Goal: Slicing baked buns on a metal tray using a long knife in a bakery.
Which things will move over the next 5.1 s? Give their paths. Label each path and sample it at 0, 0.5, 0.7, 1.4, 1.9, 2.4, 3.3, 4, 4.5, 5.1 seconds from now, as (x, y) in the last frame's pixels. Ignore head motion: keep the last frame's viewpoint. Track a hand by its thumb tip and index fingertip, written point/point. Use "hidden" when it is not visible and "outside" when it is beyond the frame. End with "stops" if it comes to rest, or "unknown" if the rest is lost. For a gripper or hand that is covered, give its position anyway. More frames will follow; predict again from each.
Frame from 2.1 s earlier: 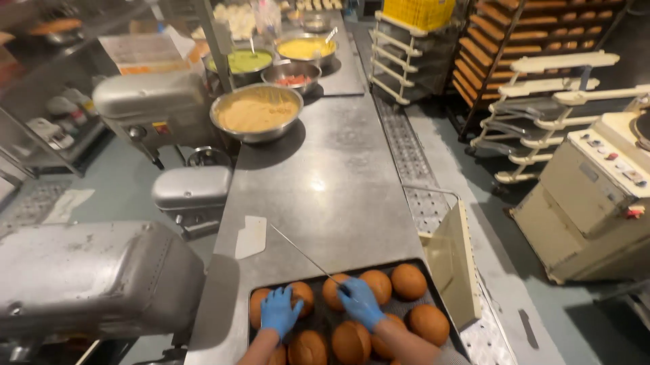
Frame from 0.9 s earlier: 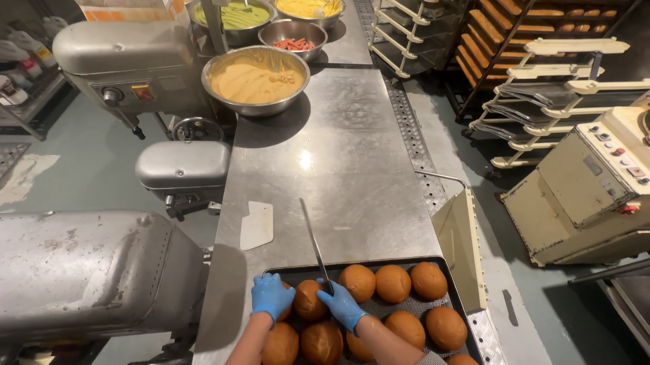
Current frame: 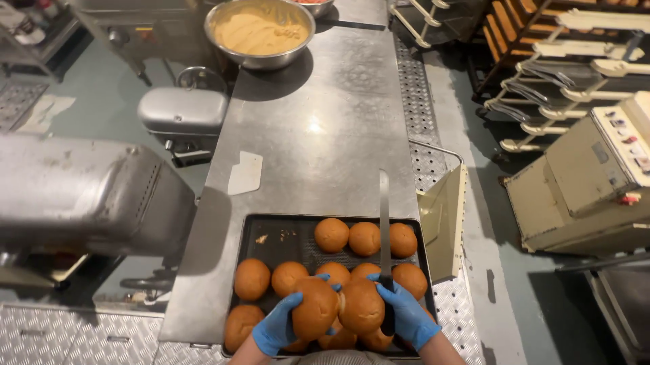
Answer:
long serrated bread knife: (385, 243) (364, 235) (380, 217) (376, 207) (339, 236) (337, 244) (341, 254) (346, 264) (325, 252) (317, 255)
round golden bun: (314, 307) (314, 285) (327, 259) (378, 253) (340, 251) (350, 270) (343, 274) (343, 274) (347, 284) (311, 273)
round golden bun with a torn pale spot: (361, 305) (374, 297) (384, 289) stops
left hand: (296, 295)/(326, 277) (291, 276)/(320, 259) (298, 256)/(329, 224) (353, 257)/(377, 210) (308, 251)/(348, 227) (311, 269)/(337, 223) (311, 284)/(334, 244) (313, 285)/(337, 251) (298, 294)/(342, 265) (277, 293)/(294, 240)
right hand: (379, 285)/(369, 279) (385, 277)/(387, 267) (402, 291)/(397, 282) (413, 313)/(414, 290) (395, 335)/(396, 314) (396, 345)/(391, 335) (404, 347)/(404, 328) (406, 349)/(405, 332) (399, 340)/(395, 322) (383, 356)/(378, 329)

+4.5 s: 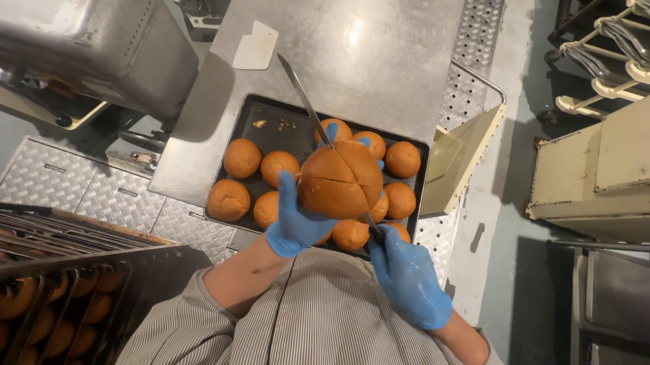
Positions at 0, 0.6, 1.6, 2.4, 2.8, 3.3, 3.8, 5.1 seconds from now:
long serrated bread knife: (327, 140) (317, 140) (282, 86) (269, 81) (317, 98) (343, 119) (352, 125) (360, 108)
round golden bun: (340, 179) (303, 154) (283, 133) (274, 103) (273, 111) (266, 123) stops
round golden bun: (242, 158) (242, 158) (242, 158) (242, 158) (242, 158) (242, 158) (261, 159) (245, 163)
round golden bun: (278, 168) (278, 168) (278, 168) (278, 168) (278, 168) (278, 168) (278, 168) (319, 162)
left hand: (286, 173)/(341, 159) (259, 161)/(293, 113) (245, 127)/(285, 117) (254, 100)/(265, 92) (270, 105)/(263, 91) (282, 153)/(289, 131) (261, 178)/(275, 150) (243, 168)/(249, 152)
right hand: (375, 243)/(377, 227) (355, 252)/(358, 228) (289, 203)/(299, 186) (275, 168)/(286, 153) (310, 179)/(319, 169) (326, 196)/(335, 186) (330, 201)/(338, 198) (331, 163)/(338, 160)

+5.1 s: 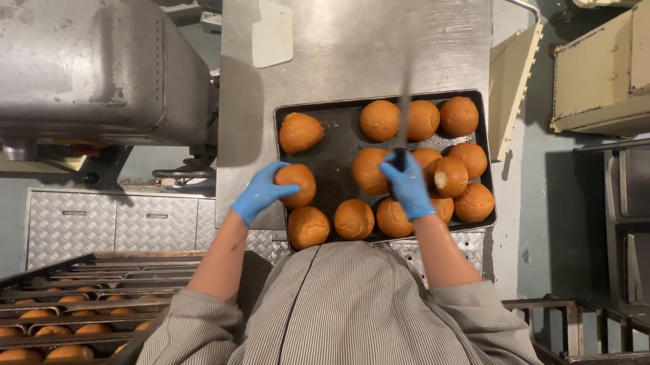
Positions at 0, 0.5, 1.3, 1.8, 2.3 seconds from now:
long serrated bread knife: (404, 101) (416, 177) (408, 158) (412, 183) (403, 166)
round golden bun: (296, 186) (342, 205) (428, 218) (422, 208) (446, 231)
round golden bun: (373, 170) (399, 190) (431, 233) (431, 233) hidden
left hand: (296, 192)/(293, 170) (299, 210)/(324, 188) (383, 217)/(405, 171) (393, 207)/(405, 174) (409, 225)/(419, 186)
right hand: (382, 166)/(387, 160) (408, 179)/(414, 171) (458, 261)/(459, 243) (459, 273)/(459, 257) (451, 265)/(451, 251)

